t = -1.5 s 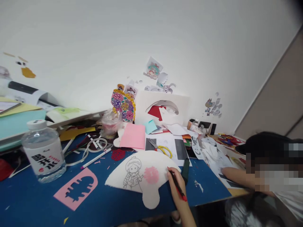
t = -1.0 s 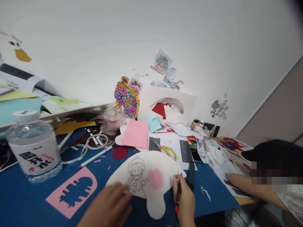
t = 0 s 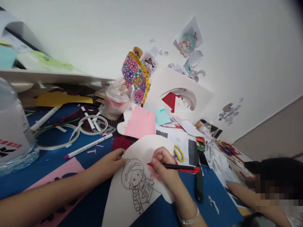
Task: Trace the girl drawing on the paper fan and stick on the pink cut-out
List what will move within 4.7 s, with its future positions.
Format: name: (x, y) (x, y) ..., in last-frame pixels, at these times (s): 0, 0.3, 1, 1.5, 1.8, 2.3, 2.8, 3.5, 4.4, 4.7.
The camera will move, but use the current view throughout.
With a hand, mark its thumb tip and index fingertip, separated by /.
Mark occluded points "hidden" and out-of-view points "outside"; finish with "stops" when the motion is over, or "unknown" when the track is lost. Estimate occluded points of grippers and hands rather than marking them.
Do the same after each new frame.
white paper fan with girl drawing: (144, 175) (145, 174) (142, 176) (141, 177) (141, 177) (141, 177) (141, 177) (141, 177) (137, 171) (137, 153)
black and red pen: (173, 167) (164, 174) (162, 180) (164, 179) (163, 179) (163, 180) (160, 184) (160, 185) (193, 171) (197, 172)
small pink paper cut-out: (155, 173) (155, 170) (155, 165) (154, 160) (154, 160) (154, 160) (154, 160) (154, 160) (151, 173) (152, 153)
left hand: (130, 160)/(128, 158) (132, 166)/(132, 157) (131, 167)/(132, 158) (133, 167)/(132, 157) (133, 167)/(132, 158) (133, 167)/(133, 158) (133, 168)/(133, 158) (133, 167)/(133, 158) (130, 146)/(132, 143) (121, 139)/(123, 131)
right hand: (153, 159)/(155, 165) (144, 167)/(151, 176) (142, 174)/(143, 174) (146, 167)/(152, 177) (146, 167)/(151, 178) (146, 167)/(152, 178) (143, 171)/(149, 184) (143, 170)/(149, 183) (177, 152)/(179, 164) (191, 152)/(185, 157)

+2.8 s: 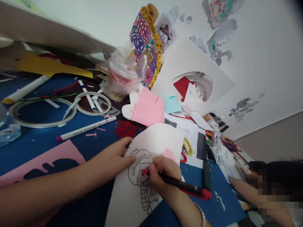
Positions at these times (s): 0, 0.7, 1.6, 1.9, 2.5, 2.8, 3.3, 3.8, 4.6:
white paper fan with girl drawing: (150, 170) (150, 169) (145, 162) (146, 142) (146, 138) (145, 138) (145, 126) (153, 123) (149, 163)
black and red pen: (176, 183) (176, 184) (213, 169) (218, 172) (190, 146) (190, 145) (172, 145) (180, 149) (205, 149)
small pink paper cut-out: (169, 155) (169, 155) (165, 170) (168, 145) (162, 154) (161, 156) (166, 139) (174, 133) (202, 144)
left hand: (141, 159)/(139, 147) (141, 159)/(140, 147) (138, 134)/(139, 129) (128, 123)/(129, 114) (127, 106)/(131, 109) (126, 108)/(128, 110) (120, 100)/(123, 102) (130, 113)/(126, 99) (133, 137)/(138, 130)
right hand: (153, 164)/(161, 181) (153, 163)/(161, 180) (193, 145)/(195, 159) (211, 148)/(202, 152) (190, 137)/(187, 134) (190, 137)/(186, 133) (165, 140)/(174, 130) (174, 139)/(172, 135) (208, 141)/(204, 142)

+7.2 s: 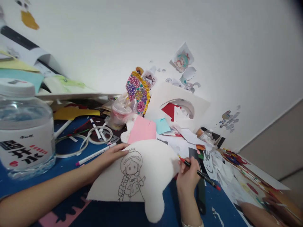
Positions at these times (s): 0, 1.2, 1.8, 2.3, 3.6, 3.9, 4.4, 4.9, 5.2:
white paper fan with girl drawing: (144, 173) (130, 159) (130, 158) (131, 158) (138, 143) (136, 144) (132, 136) (133, 128) (133, 147)
black and red pen: (200, 173) (190, 167) (186, 166) (185, 163) hidden (143, 159) stops
left hand: (130, 151)/(132, 148) (116, 139)/(119, 136) (108, 139)/(115, 136) (117, 140)/(119, 137) (117, 131)/(117, 127) (117, 132)/(117, 128) (108, 127)/(108, 121) (106, 125)/(105, 117) (120, 136)/(120, 128)
right hand: (191, 157)/(187, 163) (182, 158)/(181, 154) (179, 158)/(178, 155) (178, 155)/(177, 154) (163, 156)/(162, 155) (176, 152)/(169, 151) (163, 160)/(159, 158) (147, 160)/(146, 160) (160, 151)/(161, 151)

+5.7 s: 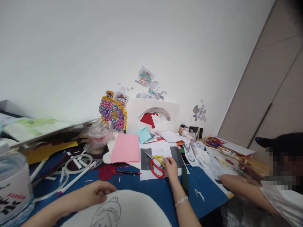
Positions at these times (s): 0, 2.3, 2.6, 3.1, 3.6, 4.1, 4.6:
white paper fan with girl drawing: (123, 216) (122, 218) (122, 218) (122, 218) (122, 218) (127, 209) (117, 188)
left hand: (109, 198)/(115, 194) (93, 172)/(97, 164) (99, 178)/(103, 168) (93, 176)/(96, 164) (106, 174)/(108, 166) (112, 208)/(107, 193) (106, 174)/(103, 173)
right hand: (164, 156)/(164, 161) (155, 163)/(153, 166) (154, 164)/(153, 168) (154, 164)/(153, 168) (155, 161)/(154, 164) (155, 161)/(154, 163) (159, 157)/(158, 161)

